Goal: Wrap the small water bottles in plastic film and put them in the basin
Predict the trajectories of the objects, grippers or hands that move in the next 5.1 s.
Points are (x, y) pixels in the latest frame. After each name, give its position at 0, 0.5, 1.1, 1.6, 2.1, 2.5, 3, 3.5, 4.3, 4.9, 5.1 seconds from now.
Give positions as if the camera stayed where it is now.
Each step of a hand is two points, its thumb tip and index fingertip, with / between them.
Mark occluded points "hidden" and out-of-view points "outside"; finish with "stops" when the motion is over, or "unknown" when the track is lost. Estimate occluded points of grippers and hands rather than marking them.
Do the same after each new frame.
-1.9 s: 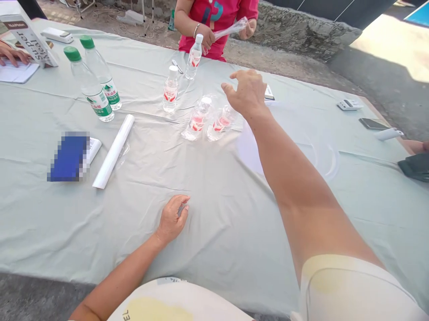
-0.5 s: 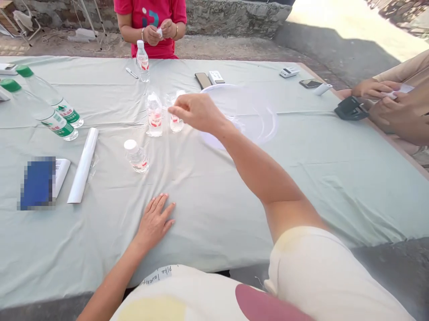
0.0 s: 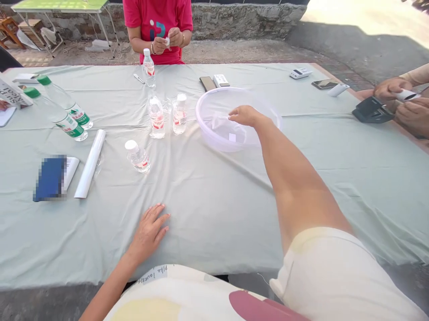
small water bottle with red label: (137, 156) (137, 156) (137, 156) (137, 156) (137, 156) (137, 156) (139, 158) (155, 228) (152, 229) (162, 227) (177, 221)
sheet of clear plastic film: (220, 120) (180, 194) (163, 231) (136, 228) (175, 223) (176, 219) (171, 222) (171, 222) (170, 221) (177, 218) (191, 214)
left hand: (164, 225)/(170, 217) (175, 204)/(183, 183) (121, 219)/(123, 216) (112, 219)/(109, 209) (134, 197)/(131, 187) (148, 234)/(153, 209) (148, 236)/(151, 206) (133, 236)/(134, 235) (148, 261)/(148, 263) (165, 257)/(170, 261) (200, 271)/(193, 258)
right hand: (227, 117)/(228, 123) (222, 202)/(214, 207) (221, 237)/(220, 237) (160, 214)/(164, 214) (209, 204)/(213, 199) (204, 197)/(203, 190) (137, 170)/(142, 151) (148, 226)/(164, 212) (145, 211)/(140, 215) (164, 210)/(160, 212) (187, 211)/(182, 209)

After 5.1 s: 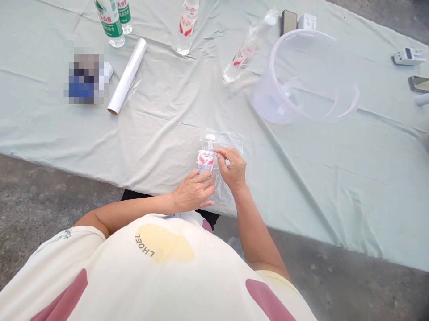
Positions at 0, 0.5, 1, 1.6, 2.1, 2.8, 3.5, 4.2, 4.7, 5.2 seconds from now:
small water bottle with red label: (206, 160) (213, 160) (224, 159) (245, 177) (250, 164) (205, 134) (216, 143) (212, 47) (218, 38) (218, 38)
sheet of clear plastic film: (220, 159) (225, 156) (227, 156) (249, 173) (254, 162) (213, 130) (220, 142) (214, 44) (221, 33) (221, 33)
sheet of clear plastic film: (287, 92) (287, 92) (287, 92) (287, 92) (287, 92) (287, 92) (287, 92) (287, 92) (300, 72) (320, 44)
left hand: (212, 201)/(208, 192) (223, 206)/(223, 188) (236, 215)/(248, 197) (238, 221)/(233, 221) (234, 178)/(230, 182) (187, 135)/(186, 138) (201, 152)/(200, 148) (194, 139)/(198, 129) (194, 138)/(200, 133) (194, 138)/(199, 136)
right hand: (219, 154)/(211, 153) (217, 150)/(219, 145) (235, 148)/(233, 134) (250, 161)/(254, 155) (266, 151)/(275, 149) (225, 160)/(220, 160) (250, 116)/(247, 117) (215, 0)/(218, 9) outside (316, 47)/(306, 50)

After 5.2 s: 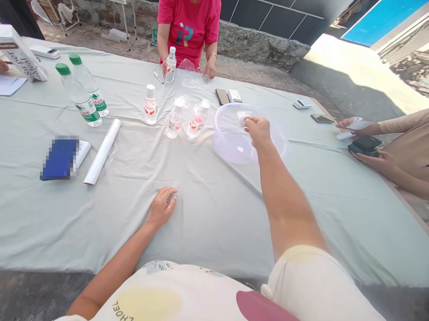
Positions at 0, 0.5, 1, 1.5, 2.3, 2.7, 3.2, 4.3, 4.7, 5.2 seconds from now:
sheet of clear plastic film: (244, 119) (190, 199) (196, 229) (195, 206) (206, 206) (196, 206) (180, 211) (183, 209) (185, 196) (187, 199)
left hand: (173, 197)/(177, 194) (193, 212)/(189, 208) (191, 245)/(183, 246) (197, 234)/(184, 232) (204, 221)/(198, 226) (189, 214)/(183, 216) (170, 204)/(165, 207) (183, 211)/(181, 209) (155, 197)/(150, 199) (165, 217)/(166, 200)
right hand: (241, 123)/(237, 124) (198, 218)/(193, 210) (219, 222)/(218, 219) (207, 225)/(197, 223) (209, 221)/(197, 216) (216, 211)/(204, 212) (193, 219)/(192, 213) (193, 204)/(190, 202) (216, 198)/(214, 197) (200, 211)/(202, 195)

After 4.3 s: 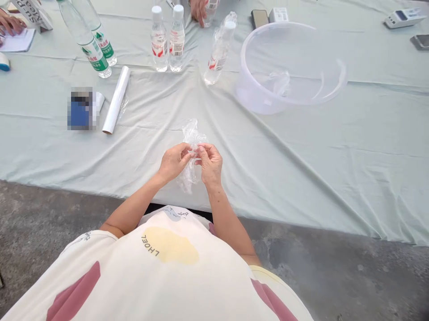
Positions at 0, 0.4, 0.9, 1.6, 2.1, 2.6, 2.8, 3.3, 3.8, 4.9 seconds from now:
small water bottle with red label: (176, 39) (176, 39) (176, 39) (176, 39) (176, 39) (186, 71) (190, 134) (177, 153) (178, 152) (180, 151)
sheet of clear plastic film: (192, 153) (195, 143) (198, 147) (199, 153) (199, 153) (199, 153) (199, 153) (199, 153) (199, 153) (204, 157)
left hand: (192, 153)/(189, 153) (165, 144)/(160, 146) (175, 163)/(176, 148) (171, 177)/(174, 146) (174, 179)/(175, 147) (173, 176)/(175, 144) (172, 176)/(172, 141) (167, 174)/(167, 142) (163, 164)/(165, 166) (165, 161)/(165, 163)
right hand: (202, 146)/(199, 147) (228, 144)/(226, 145) (210, 158)/(214, 143) (236, 174)/(242, 180) (170, 34)/(181, 10) (183, 81)/(190, 62) (189, 123)/(187, 128) (170, 146)/(185, 134) (173, 145)/(188, 137) (179, 150)/(188, 139)

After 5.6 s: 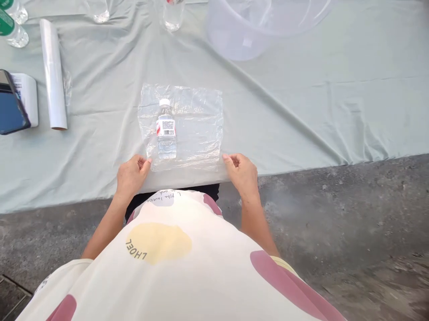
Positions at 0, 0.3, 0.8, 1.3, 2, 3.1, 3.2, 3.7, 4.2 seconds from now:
small water bottle with red label: (166, 130) (166, 130) (166, 130) (166, 132) (184, 131) (182, 131) (182, 131) (183, 131) (186, 130)
sheet of clear plastic film: (183, 129) (184, 127) (187, 130) (183, 125) (195, 120) (198, 119) stops
left hand: (149, 160)/(145, 167) (156, 161)/(151, 165) (151, 159)/(146, 156) (161, 160)/(165, 157) (190, 168)/(194, 170) (184, 157)/(182, 138) (185, 161)/(183, 138) (189, 159)/(179, 134) (189, 156)/(187, 135)
right hand: (222, 154)/(223, 160) (213, 156)/(220, 158) (217, 161)/(222, 158) (169, 147)/(167, 139) (201, 137)/(200, 135) (199, 130)/(197, 125) (198, 130)/(196, 128) (191, 142)/(195, 146) (191, 128)/(190, 118)

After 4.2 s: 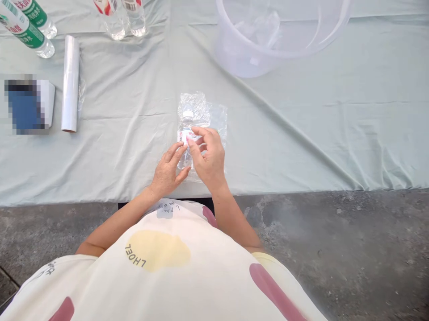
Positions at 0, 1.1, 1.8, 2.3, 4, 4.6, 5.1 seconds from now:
small water bottle with red label: (188, 141) (217, 133) (230, 148) (199, 148) outside stops
sheet of clear plastic film: (200, 128) (219, 127) (233, 144) (205, 143) outside stops
crumpled piece of clear plastic film: (261, 31) (261, 31) (261, 31) (261, 31) hidden hidden outside
left hand: (188, 167)/(188, 147) (224, 172)/(239, 170) (194, 166)/(194, 163) (175, 142)/(177, 145) (175, 143)/(181, 127) (175, 140)/(181, 132) (175, 138)/(180, 132)
right hand: (191, 141)/(191, 130) (215, 122)/(213, 116) (244, 122)/(247, 117) (213, 136)/(224, 135) outside outside outside

